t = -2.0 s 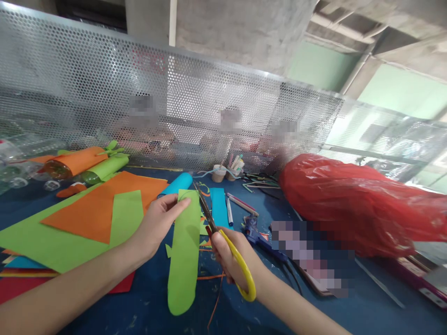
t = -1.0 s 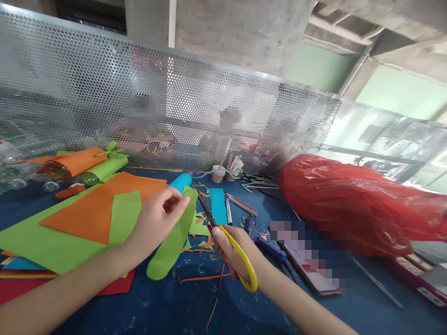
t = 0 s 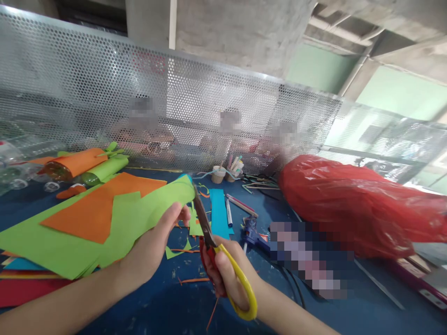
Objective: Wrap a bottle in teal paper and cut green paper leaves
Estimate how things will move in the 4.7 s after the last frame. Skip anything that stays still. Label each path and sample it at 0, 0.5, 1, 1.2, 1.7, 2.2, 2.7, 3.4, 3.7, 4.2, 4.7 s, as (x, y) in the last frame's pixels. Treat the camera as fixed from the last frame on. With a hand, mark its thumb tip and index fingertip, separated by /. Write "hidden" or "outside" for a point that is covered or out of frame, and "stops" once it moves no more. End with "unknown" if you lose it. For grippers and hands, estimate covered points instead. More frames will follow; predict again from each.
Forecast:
rounded green paper strip: (145, 215) (149, 214) (159, 222) (159, 225) (158, 227) (156, 228) (161, 212) (161, 200) (163, 198) (165, 197) (163, 194)
left hand: (180, 203)/(184, 218) (188, 202)/(189, 213) (196, 211)/(197, 221) (198, 214)/(197, 220) (199, 215)/(198, 221) (199, 215)/(200, 222) (190, 209)/(190, 217) (186, 204)/(188, 213) (186, 204)/(187, 215) (184, 198)/(188, 205) (185, 196)/(188, 199)

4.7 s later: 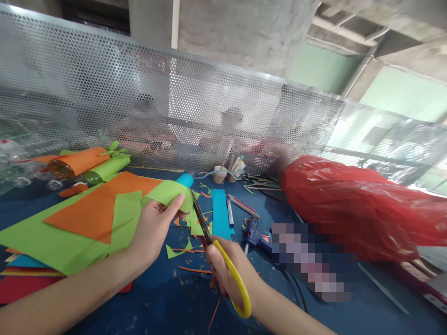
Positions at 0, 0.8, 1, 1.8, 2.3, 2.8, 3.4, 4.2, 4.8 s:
scissors with yellow and red handles: (210, 241) (208, 242) (210, 241) (209, 240) (210, 239) (211, 240) (212, 240) (211, 241) (214, 231)
rounded green paper strip: (165, 194) (166, 193) (170, 195) (169, 194) (172, 198) stops
left hand: (187, 196)/(190, 199) (189, 195)/(192, 198) (191, 198)/(194, 202) (193, 202)/(193, 210) (195, 205)/(196, 214) (195, 204)/(197, 210) (192, 203)/(193, 210) (191, 202)/(191, 207) (194, 205)/(195, 208)
right hand: (204, 243)/(210, 262) (206, 244)/(207, 273) (210, 244)/(203, 270) (210, 243)/(201, 266) (210, 243)/(205, 262) (210, 241)/(208, 258) (207, 242)/(212, 259) (206, 243)/(213, 261) (205, 233)/(213, 250)

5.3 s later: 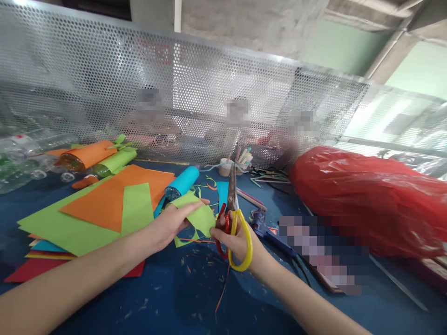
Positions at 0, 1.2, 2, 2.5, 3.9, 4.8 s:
scissors with yellow and red handles: (231, 211) (224, 220) stops
rounded green paper strip: (194, 208) (193, 235) (200, 217) (205, 223) stops
left hand: (204, 201)/(207, 201) (204, 208)/(202, 210) (206, 216)/(209, 217) (210, 230)/(211, 234) (208, 224)/(210, 234) (207, 220)/(207, 231)
right hand: (211, 228)/(223, 225) (226, 228)/(233, 232) (208, 227)/(212, 235) (212, 223)/(219, 232) (210, 224)/(219, 240) (205, 235)/(215, 244)

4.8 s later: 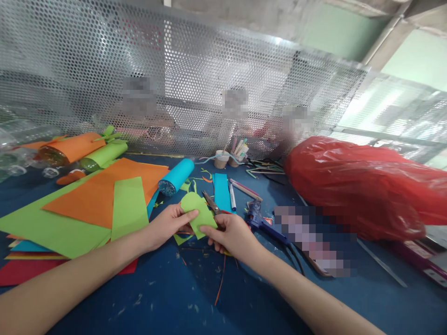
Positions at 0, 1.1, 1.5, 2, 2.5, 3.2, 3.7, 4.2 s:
rounded green paper strip: (199, 215) (202, 204) (199, 204) (200, 201) (197, 200) (196, 201) (199, 198) (200, 196)
left hand: (203, 213)/(203, 224) (206, 235)/(212, 223) (206, 229)/(210, 221) (200, 223)/(208, 222) (205, 224)/(208, 219) (203, 224)/(202, 225) (203, 222)/(205, 221) (198, 217)/(202, 220)
right hand: (200, 228)/(211, 236) (202, 224)/(210, 229) (206, 218)/(209, 231) (209, 211)/(208, 228) (207, 216)/(213, 225) (204, 223)/(209, 228) (207, 219)/(209, 223) (212, 212)/(209, 220)

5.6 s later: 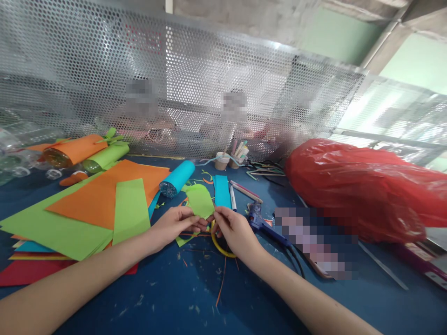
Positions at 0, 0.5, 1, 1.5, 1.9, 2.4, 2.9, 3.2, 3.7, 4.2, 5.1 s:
scissors with yellow and red handles: (218, 219) (218, 219) (218, 219) (218, 219) (218, 219) (218, 219) (221, 217) (221, 214) (223, 193) (209, 225) (210, 221)
rounded green paper strip: (200, 201) (199, 201) (199, 202) (209, 222) (199, 209) (194, 207) (188, 194) (186, 192) (181, 180) (168, 170) (191, 183)
left hand: (204, 218)/(208, 220) (196, 212)/(209, 221) (197, 210)/(207, 217) (206, 224)/(210, 217) (202, 213)/(205, 209) (196, 205)/(197, 201) (187, 194)/(185, 196) (184, 188)/(183, 186) (181, 185)/(176, 186) (171, 175)/(166, 177) (189, 189)/(186, 190)
right hand: (214, 213)/(208, 218) (215, 213)/(211, 205) (215, 214)/(212, 207) (214, 219)/(215, 217) (214, 211)/(211, 203) (223, 205)/(216, 200) (220, 225)/(230, 224) (220, 219)/(227, 222) (218, 208)/(218, 211) (192, 251)/(212, 248) (202, 237)/(213, 248)

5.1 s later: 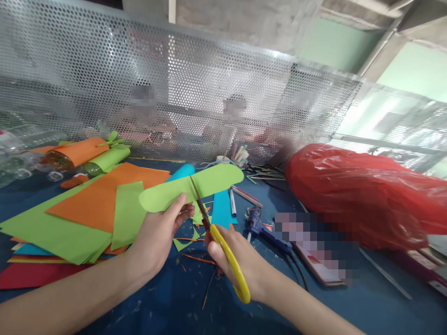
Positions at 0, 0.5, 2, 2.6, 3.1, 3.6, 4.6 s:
left hand: (189, 193)/(186, 194) (189, 194)/(187, 194) (192, 192)/(188, 185) stops
right hand: (202, 241)/(212, 253) (203, 246)/(210, 252) (211, 244)/(211, 252) stops

